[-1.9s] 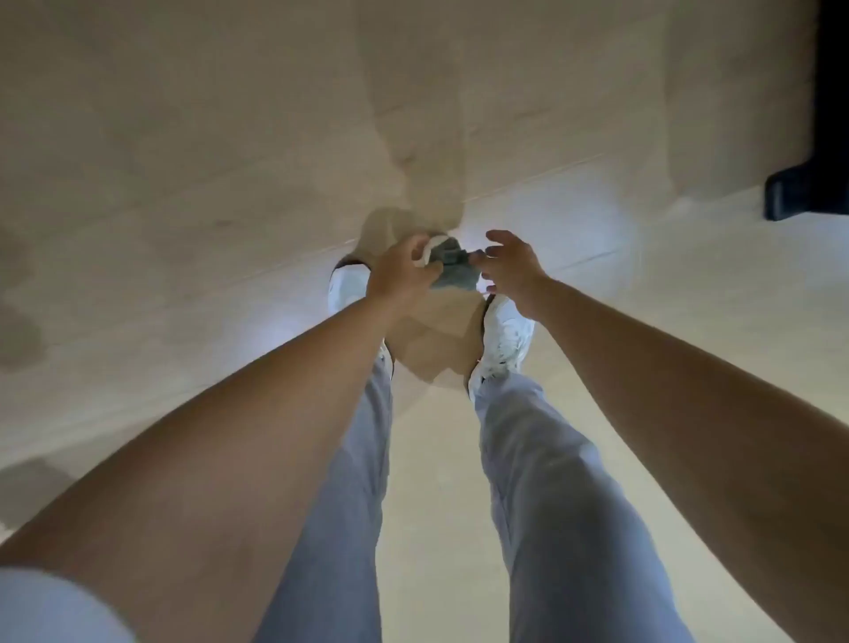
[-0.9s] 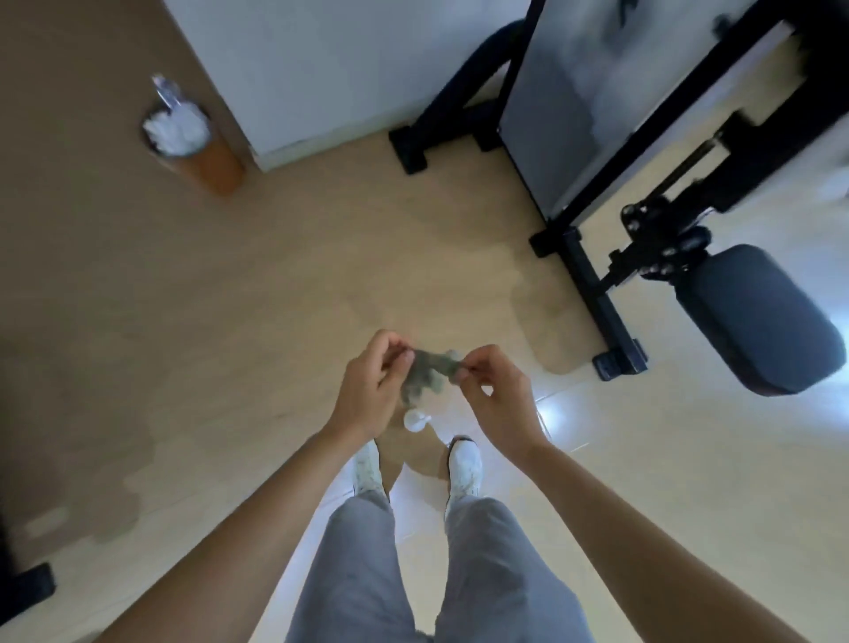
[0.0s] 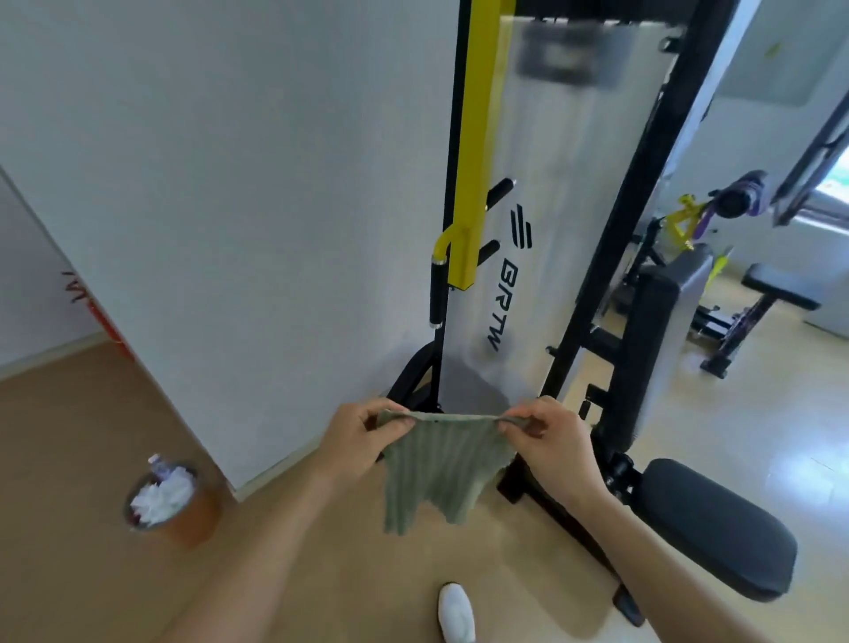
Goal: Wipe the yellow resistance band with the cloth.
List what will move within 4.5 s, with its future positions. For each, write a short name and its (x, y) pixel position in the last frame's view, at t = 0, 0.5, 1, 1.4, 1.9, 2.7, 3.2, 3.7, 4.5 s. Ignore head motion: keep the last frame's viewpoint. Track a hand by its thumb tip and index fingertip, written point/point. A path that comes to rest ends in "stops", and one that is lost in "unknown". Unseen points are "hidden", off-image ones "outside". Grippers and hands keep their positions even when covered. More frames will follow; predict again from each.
grey-green cloth: (442, 460) (451, 249) (445, 239) (448, 232) (440, 242) (460, 214) (465, 175) (471, 121) (489, 13)
left hand: (409, 422)/(414, 428) (421, 222)/(428, 221) (438, 229)/(445, 224) (446, 232)/(455, 216) (443, 238)/(443, 235) (463, 202)/(462, 192) (466, 163)/(465, 141) (473, 102)/(475, 82) outside
right hand: (503, 428)/(500, 422) (489, 245)/(488, 245) (452, 243)/(460, 227) (444, 243)/(455, 224) (443, 240)/(449, 232) (471, 208)/(481, 195) (478, 173)/(485, 152) (487, 109)/(498, 89) outside

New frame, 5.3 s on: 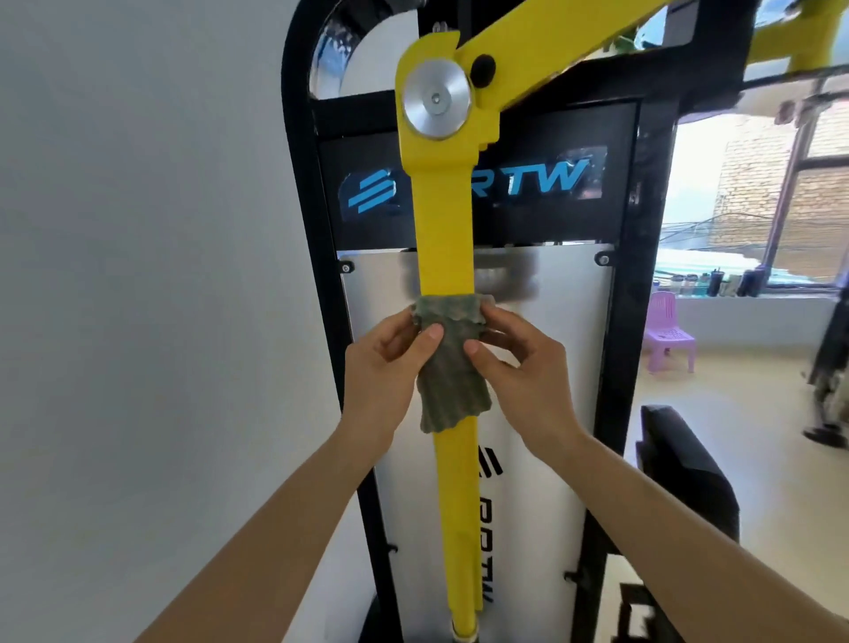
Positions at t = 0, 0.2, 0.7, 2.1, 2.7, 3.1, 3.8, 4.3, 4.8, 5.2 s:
grey-green cloth: (450, 359) (453, 418) (460, 525) (498, 540) (476, 590) (471, 536) (481, 622) (518, 613) (381, 578) (425, 518)
left hand: (431, 330)/(424, 308) (434, 393)/(432, 372) (449, 509)/(446, 487) (483, 580)/(466, 555) (457, 577)/(450, 555) (458, 578)/(451, 557) (470, 574)/(457, 553) (549, 639)/(512, 585) (374, 562)/(374, 558) (412, 513)/(423, 484)
right hand: (471, 341)/(477, 300) (476, 405)/(480, 365) (485, 518)/(481, 498) (507, 557)/(503, 527) (475, 607)/(470, 568) (460, 555)/(469, 520) (481, 613)/(487, 596) (522, 611)/(521, 580) (458, 570)/(482, 526) (440, 572)/(478, 502)

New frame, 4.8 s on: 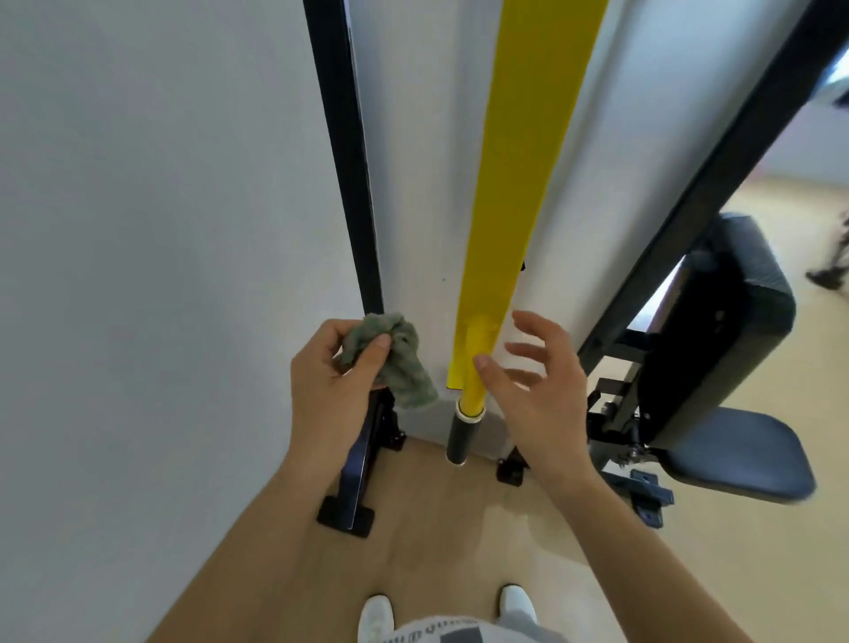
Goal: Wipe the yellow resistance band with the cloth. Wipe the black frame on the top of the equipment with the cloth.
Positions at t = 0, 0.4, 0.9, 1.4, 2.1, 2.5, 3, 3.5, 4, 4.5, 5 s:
grey-green cloth: (389, 355) (444, 300) (458, 330) (467, 374) (463, 289) (472, 290) (494, 237) (548, 29) outside hidden hidden
left hand: (381, 339)/(381, 335) (429, 293)/(445, 262) (467, 341)/(459, 295) (484, 385)/(472, 348) (463, 282)/(466, 242) (445, 270)/(469, 242) (487, 242)/(477, 184) (531, 27)/outside unknown
right hand: (480, 356)/(515, 316) (455, 355)/(513, 289) (462, 356)/(522, 292) (479, 358)/(540, 298) (469, 352)/(525, 291) (521, 310)/(529, 293) (508, 269)/(540, 224) (581, 68)/(611, 12) outside unknown

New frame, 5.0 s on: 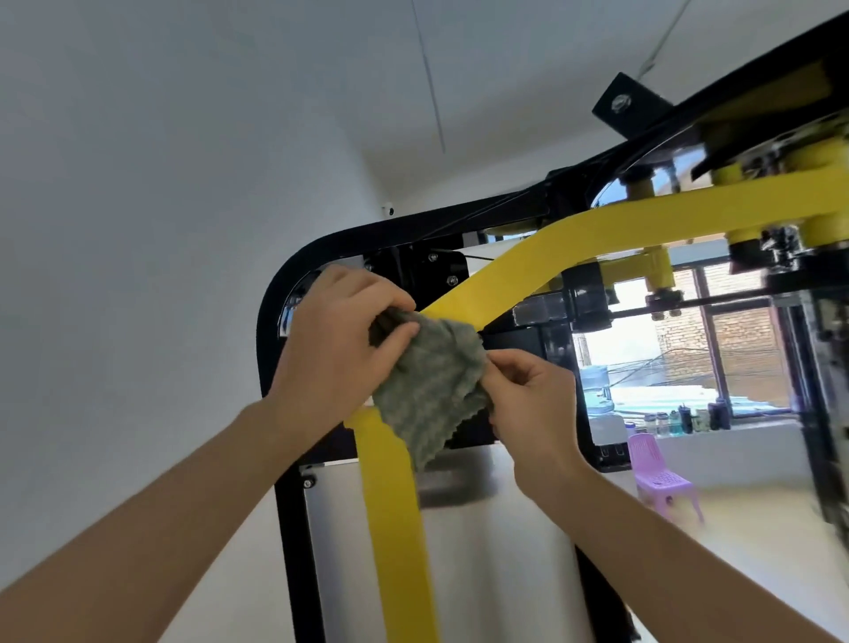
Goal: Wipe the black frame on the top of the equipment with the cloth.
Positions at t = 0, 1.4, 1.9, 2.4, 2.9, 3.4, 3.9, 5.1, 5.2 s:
grey-green cloth: (428, 381) (479, 307) (543, 282) (522, 277) (612, 241) (738, 215) (735, 213) (468, 306) (467, 313)
left hand: (412, 327)/(408, 312) (490, 327)/(474, 264) (542, 286)/(542, 215) (517, 313)/(520, 230) (590, 259)/(605, 189) (685, 249)/(711, 187) (684, 246)/(707, 191) (430, 312)/(427, 311) (427, 314)/(427, 314)
right hand: (472, 357)/(468, 360) (499, 313)/(499, 253) (568, 288)/(557, 211) (558, 277)/(558, 237) (642, 247)/(652, 212) (765, 227)/(790, 190) (785, 221)/(792, 192) (508, 313)/(506, 308) (505, 330)/(505, 326)

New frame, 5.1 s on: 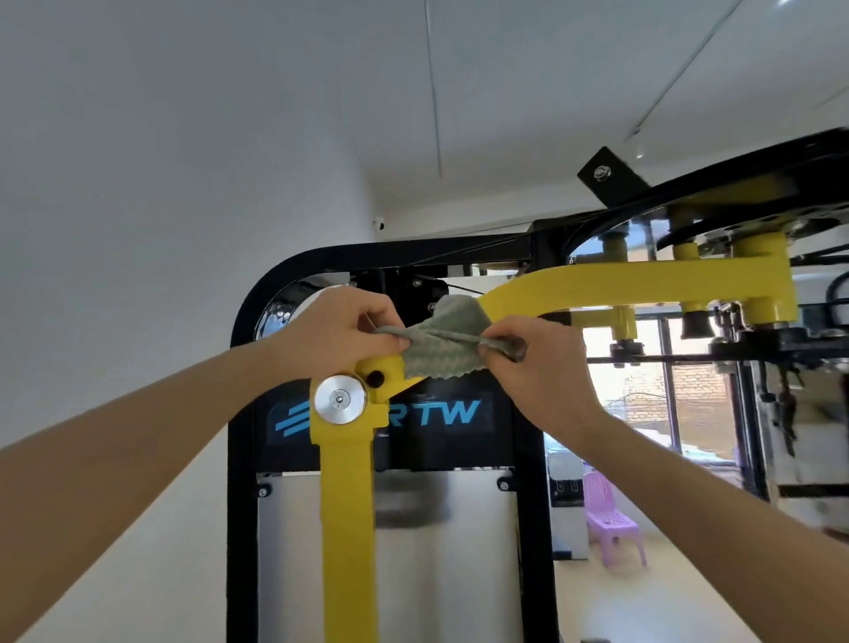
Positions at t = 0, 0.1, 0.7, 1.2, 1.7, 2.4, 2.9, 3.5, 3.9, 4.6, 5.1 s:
grey-green cloth: (444, 339) (443, 346) (453, 337) (517, 304) (627, 289) (766, 286) (778, 319) (722, 260) (635, 249) outside (760, 216)
left hand: (408, 340)/(405, 339) (405, 342)/(405, 343) (431, 330)/(464, 302) (500, 308)/(517, 269) (603, 298)/(613, 268) (744, 292)/(760, 249) (751, 301)/(752, 326) (621, 241)/(652, 221) (607, 262)/(674, 188) (627, 273)/(672, 194) (636, 273)/(689, 193)
right hand: (480, 351)/(479, 345) (476, 366)/(476, 362) (473, 352)/(454, 351) (545, 322)/(531, 308) (644, 316)/(658, 299) (794, 318)/(786, 290) (796, 327)/(788, 308) (716, 275)/(728, 264) (646, 235)/(649, 233) outside (756, 216)/(741, 207)

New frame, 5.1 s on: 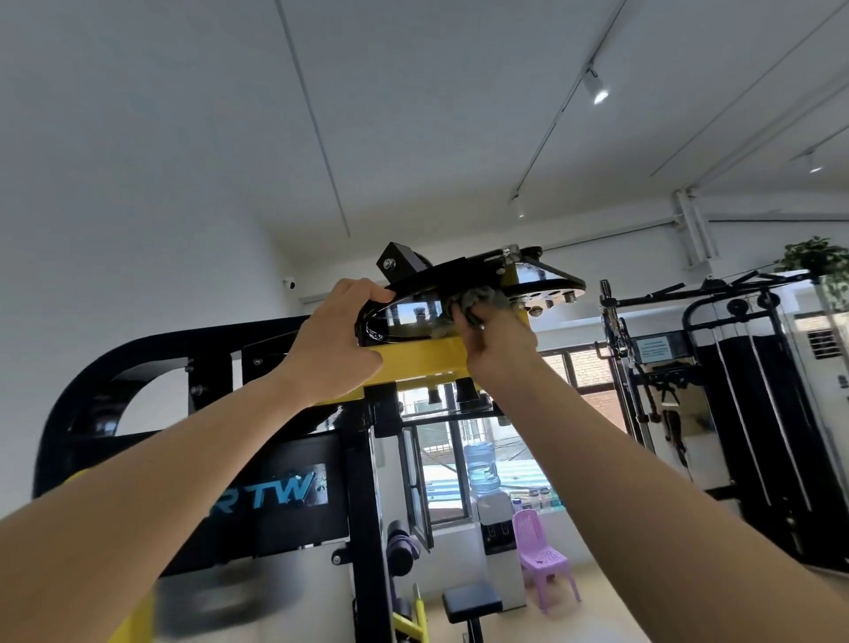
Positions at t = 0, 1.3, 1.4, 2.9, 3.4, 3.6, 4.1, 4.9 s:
grey-green cloth: (478, 305) (470, 318) (475, 321) (561, 271) (486, 227) (454, 234) (456, 262) (400, 274)
left hand: (367, 363)/(394, 299) (369, 366)/(399, 295) (372, 368)/(405, 293) (398, 360)/(395, 297) (415, 239)/(413, 219) (452, 248)/(448, 205) (466, 266)/(458, 246) (407, 275)/(401, 261)
right hand: (470, 307)/(469, 297) (452, 323)/(476, 312) (461, 323)/(483, 311) (553, 279)/(546, 255) (484, 225)/(472, 207) (449, 254)/(455, 222) (483, 278)/(487, 242) (483, 293)/(490, 254)

